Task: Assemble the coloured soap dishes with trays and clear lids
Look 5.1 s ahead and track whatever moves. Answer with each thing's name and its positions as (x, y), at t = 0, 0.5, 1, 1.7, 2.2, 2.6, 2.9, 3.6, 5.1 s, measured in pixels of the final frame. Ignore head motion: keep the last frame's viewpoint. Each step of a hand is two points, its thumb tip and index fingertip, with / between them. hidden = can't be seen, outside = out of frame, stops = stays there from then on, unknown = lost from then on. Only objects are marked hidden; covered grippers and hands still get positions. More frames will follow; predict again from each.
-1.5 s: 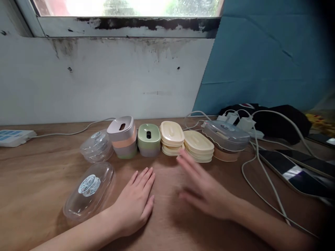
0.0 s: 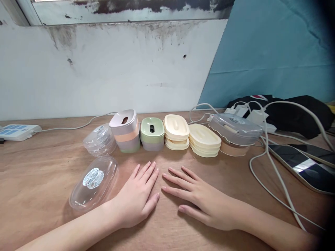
cream drip tray: (204, 135) (203, 135) (196, 130) (167, 177) (167, 177) (167, 177) (165, 179) (165, 179) hidden
green soap dish: (152, 128) (152, 128) (152, 128) (152, 128) (152, 128) (152, 128) (156, 127) (151, 137) (164, 175)

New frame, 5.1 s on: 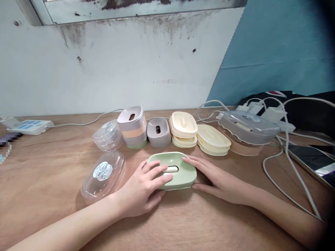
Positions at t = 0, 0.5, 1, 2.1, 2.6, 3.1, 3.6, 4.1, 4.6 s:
green soap dish: (172, 171) (171, 171) (171, 171) (173, 170) (172, 170) (173, 174) (175, 179) (173, 180) (172, 183)
clear lid with sticker: (104, 175) (104, 175) (106, 173) (134, 156) (157, 153) (173, 168) (175, 173) (172, 174) (171, 176)
left hand: (160, 190)/(173, 179) (129, 180)/(129, 159) (111, 179)/(100, 161) (146, 176)/(124, 138) (162, 177)/(145, 144) (171, 195)/(173, 161) (173, 198)/(177, 162) (174, 204)/(175, 169) (165, 202)/(175, 175)
right hand: (192, 185)/(181, 158) (194, 184)/(181, 160) (194, 185)/(181, 161) (194, 185)/(182, 158) (195, 185)/(185, 154) (196, 184)/(192, 147) (193, 190)/(183, 159) (196, 193)/(183, 162) (196, 197)/(183, 163)

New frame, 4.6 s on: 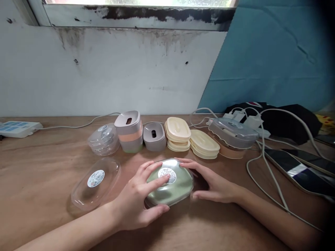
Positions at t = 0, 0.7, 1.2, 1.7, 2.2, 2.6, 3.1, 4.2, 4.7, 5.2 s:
green soap dish: (169, 185) (189, 194) (258, 181) (248, 171) (255, 175) stops
clear lid with sticker: (169, 179) (188, 187) (261, 174) (253, 164) (255, 167) stops
left hand: (162, 205)/(171, 178) (160, 202)/(162, 167) (158, 198)/(163, 178) (159, 200)/(162, 178) (163, 200)/(160, 170) (161, 196)/(160, 169) (161, 196)/(161, 169) unknown
right hand: (191, 199)/(179, 167) (198, 216)/(190, 174) (255, 193)/(273, 173) (245, 174)/(260, 165) (168, 195)/(160, 171) (169, 189)/(160, 168) (168, 189)/(159, 168) unknown

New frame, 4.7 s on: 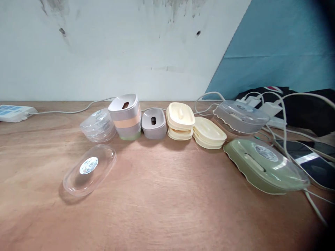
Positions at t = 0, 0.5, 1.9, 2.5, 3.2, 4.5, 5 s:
cream drip tray: (209, 130) (209, 130) (217, 115) (163, 165) (161, 166) (166, 179) hidden
grey soap dish: (154, 121) (154, 121) (154, 121) (154, 121) (155, 118) (164, 161) (164, 162)

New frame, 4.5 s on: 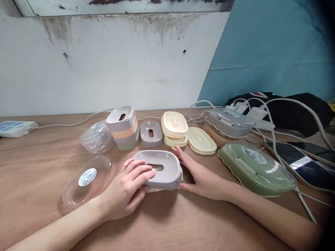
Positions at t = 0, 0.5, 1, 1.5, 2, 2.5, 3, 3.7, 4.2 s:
clear lid with sticker: (88, 181) (88, 181) (88, 181) (88, 181) (88, 181) (92, 180) (140, 145) (156, 168) (156, 167)
left hand: (142, 184)/(156, 173) (156, 196)/(167, 175) (157, 192)/(165, 168) (157, 191)/(156, 164) (148, 184)/(155, 163) (99, 190)/(98, 166) (143, 169)/(136, 142) (150, 189)/(156, 162) (152, 188)/(157, 161)
right hand: (177, 185)/(174, 147) (177, 189)/(171, 150) (178, 184)/(170, 151) (178, 185)/(169, 154) (178, 185)/(166, 161) (178, 183)/(166, 161) (178, 185)/(172, 150) (178, 184)/(174, 147) (178, 185)/(171, 148)

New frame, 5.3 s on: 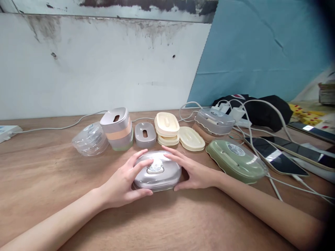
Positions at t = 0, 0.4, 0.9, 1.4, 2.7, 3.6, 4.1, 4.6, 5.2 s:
grey soap dish: (158, 173) (169, 167) (247, 154) (251, 154) stops
clear lid with sticker: (157, 167) (168, 160) (249, 144) stops
cream drip tray: (191, 139) (191, 139) (191, 139) (191, 139) (191, 139) (158, 174) (150, 175) (151, 171) (150, 171)
left hand: (149, 190)/(155, 160) (147, 188)/(143, 150) (147, 188)/(146, 156) (148, 182)/(149, 161) (146, 183)/(147, 160) (142, 172)/(141, 149) (147, 198)/(145, 152) (144, 191)/(147, 154) (121, 126)/(120, 121)
right hand: (174, 189)/(162, 155) (185, 185)/(176, 157) (242, 162)/(260, 143) (168, 197)/(158, 169) (164, 175)/(154, 156) (164, 200)/(157, 200) (165, 193)/(155, 157) (165, 187)/(155, 153) (165, 187)/(155, 155)

